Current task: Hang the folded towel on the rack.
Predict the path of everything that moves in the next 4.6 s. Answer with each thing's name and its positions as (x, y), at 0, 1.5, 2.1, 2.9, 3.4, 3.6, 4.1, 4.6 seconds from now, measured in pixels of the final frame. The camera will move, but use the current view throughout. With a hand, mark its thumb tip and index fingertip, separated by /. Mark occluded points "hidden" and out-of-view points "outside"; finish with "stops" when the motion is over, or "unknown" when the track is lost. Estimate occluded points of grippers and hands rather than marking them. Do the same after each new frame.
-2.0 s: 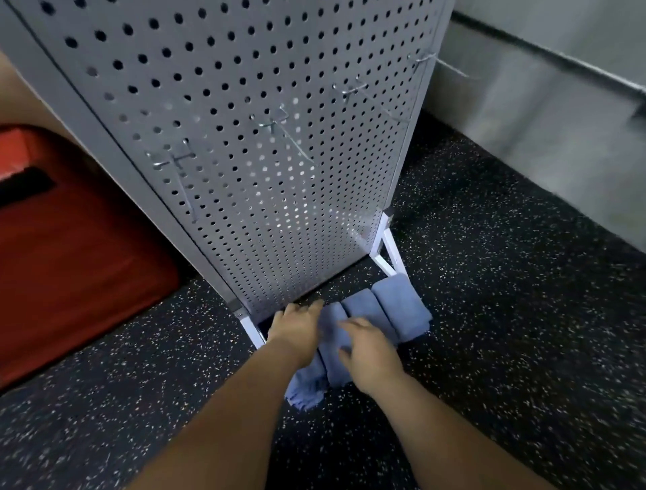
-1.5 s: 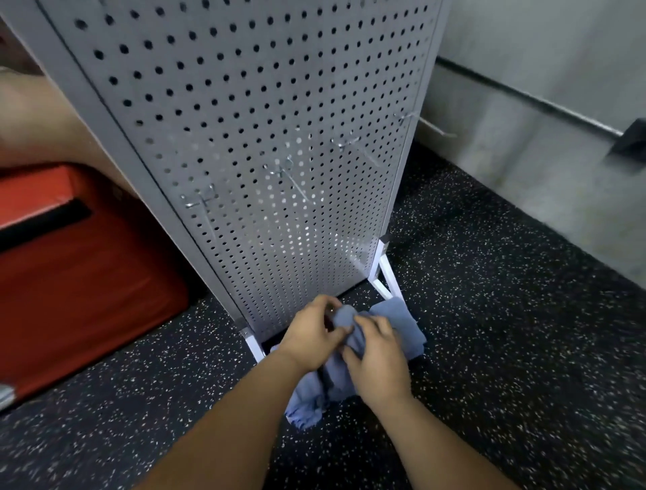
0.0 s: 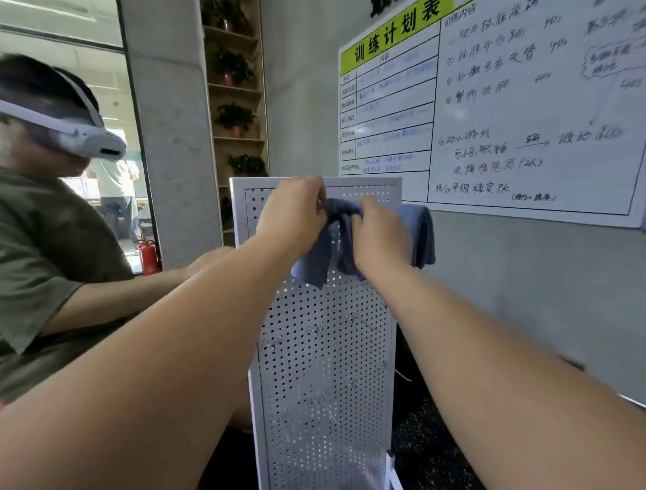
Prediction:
folded blue towel: (331, 237) hidden hidden (312, 253) stops
folded blue towel: outside outside outside outside (314, 320) (299, 235) (289, 254) (264, 270)
left hand: (317, 206)/(319, 200) outside/(314, 480) outside outside (283, 304)/(279, 289) (262, 205)/(261, 194) (269, 230)/(265, 217) (269, 423)/(265, 404)
right hand: (364, 213)/(362, 217) (333, 480)/(346, 454) outside outside (321, 308)/(323, 307) (313, 217)/(316, 222) (298, 241)/(301, 241) (334, 417)/(338, 394)

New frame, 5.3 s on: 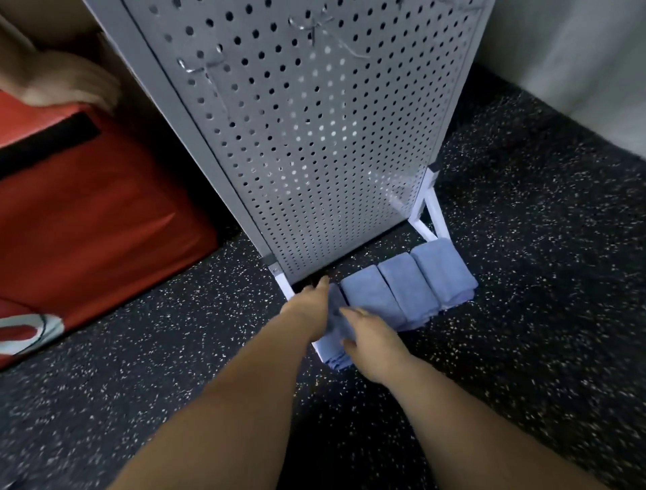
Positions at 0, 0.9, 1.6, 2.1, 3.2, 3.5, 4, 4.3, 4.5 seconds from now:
folded blue towel: (335, 323) (426, 196) hidden outside outside outside stops
folded blue towel: (372, 295) (372, 295) (372, 295) hidden (366, 294) (369, 276) outside hidden hidden
left hand: (315, 326)/(323, 276) (435, 195)/(416, 144) unknown
right hand: (347, 337)/(340, 312) (432, 201)/(468, 136) unknown

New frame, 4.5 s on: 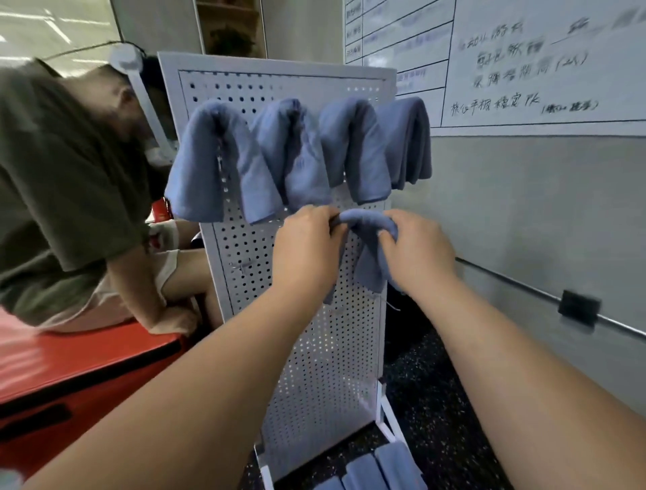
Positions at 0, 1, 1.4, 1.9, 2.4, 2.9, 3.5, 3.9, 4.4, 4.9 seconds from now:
folded blue towel: (365, 230) (360, 268) stops
folded blue towel: (366, 473) (366, 473) (361, 474) (354, 447) (340, 339) (308, 246) (307, 273) stops
folded blue towel: (400, 467) (400, 467) (400, 467) (400, 467) (400, 467) (400, 467) (400, 467) (400, 467) (396, 462) (357, 421)
left hand: (340, 220)/(339, 220) (316, 457)/(319, 440) (347, 480)/(340, 453) (351, 446)/(351, 443) (312, 335)/(311, 318) (285, 244)/(281, 242) (320, 328)/(317, 315) (366, 470)/(367, 454) (387, 462)/(390, 456) (346, 417)/(343, 403)
right hand: (388, 227)/(382, 225) (340, 471)/(347, 449) outside/(367, 473) (357, 451)/(364, 447) (354, 348)/(355, 333) (326, 240)/(330, 241) (349, 343)/(357, 322) (400, 478)/(407, 465) (394, 467)/(403, 445) (359, 417)/(360, 399)

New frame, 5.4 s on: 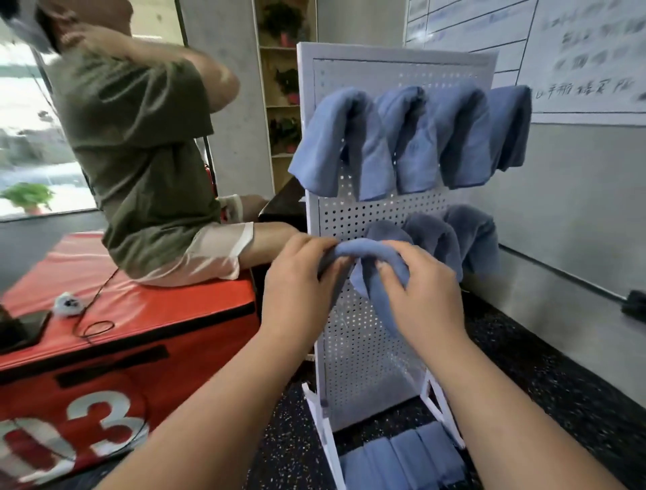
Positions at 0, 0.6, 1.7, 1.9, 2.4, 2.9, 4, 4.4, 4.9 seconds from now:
folded blue towel: (371, 265) (343, 257) hidden hidden (340, 272) stops
folded blue towel: (359, 471) (359, 471) (359, 487) (368, 477) (370, 408) (361, 340) (341, 339) stops
folded blue towel: (386, 465) (386, 465) (386, 465) (386, 465) (386, 465) (386, 465) (386, 465) (381, 458) (392, 431)
left hand: (342, 256)/(336, 244) (341, 273)/(331, 252) (347, 477)/(344, 456) (369, 470)/(352, 466) (379, 412)/(368, 398) (340, 344)/(332, 327) (367, 449)/(359, 429) (372, 457)/(362, 436) (389, 429)/(381, 432)
right hand: (385, 260)/(381, 243) (350, 272)/(353, 255) outside/(364, 467) outside/(371, 465) (369, 427)/(379, 400) (386, 352)/(383, 336) (384, 454)/(386, 441) (388, 477)/(386, 455) (386, 447)/(393, 418)

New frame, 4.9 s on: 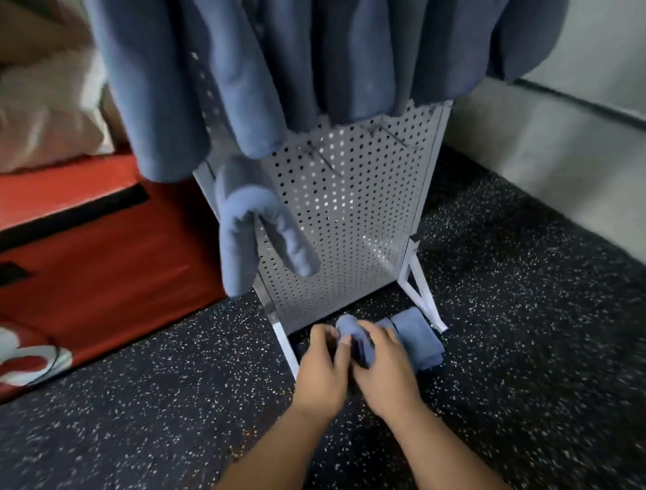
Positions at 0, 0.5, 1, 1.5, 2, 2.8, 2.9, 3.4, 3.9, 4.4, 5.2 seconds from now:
folded blue towel: (354, 337) (380, 295) (376, 252) (348, 164) (331, 193) stops
folded blue towel: (387, 328) (387, 328) (387, 328) (387, 328) (387, 328) (385, 337) (384, 331) (436, 248) (435, 132) (445, 111) (413, 151)
left hand: (350, 337)/(340, 341) (386, 319)/(351, 270) (325, 248)/(320, 213) (318, 167)/(316, 143) (359, 276)/(315, 242) (381, 340)/(373, 345) (389, 336)/(376, 336) (446, 258)/(430, 247) (408, 123)/(399, 109) (424, 105)/(422, 92) (401, 128)/(399, 115)
right hand: (348, 355)/(358, 320) (396, 306)/(385, 263) (411, 260)/(404, 221) (372, 170)/(363, 147) (383, 270)/(393, 239) (378, 359)/(393, 331) (378, 357)/(394, 326) (453, 264)/(454, 237) (470, 138)/(466, 111) (473, 130)/(489, 90) (424, 158)/(427, 141)

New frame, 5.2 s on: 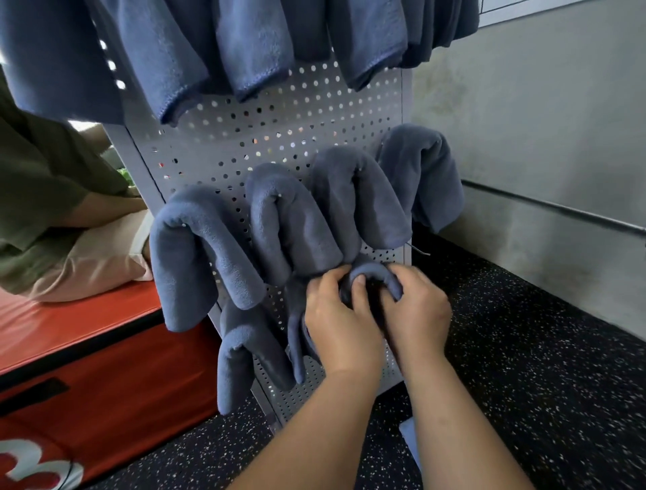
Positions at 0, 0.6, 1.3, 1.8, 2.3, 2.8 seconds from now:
folded blue towel: (372, 283) (366, 307) stops
folded blue towel: (410, 439) (410, 439) (420, 437) (451, 404) (479, 271) (442, 249)
left hand: (353, 274)/(351, 266) (373, 351)/(354, 331) (405, 440)/(402, 435) (437, 393)/(432, 392) (433, 269)/(434, 254) (419, 247)/(409, 237)
right hand: (383, 286)/(384, 273) (390, 339)/(414, 305) (415, 458)/(428, 427) (447, 410)/(451, 383) (495, 269)/(490, 253) (455, 254)/(458, 235)

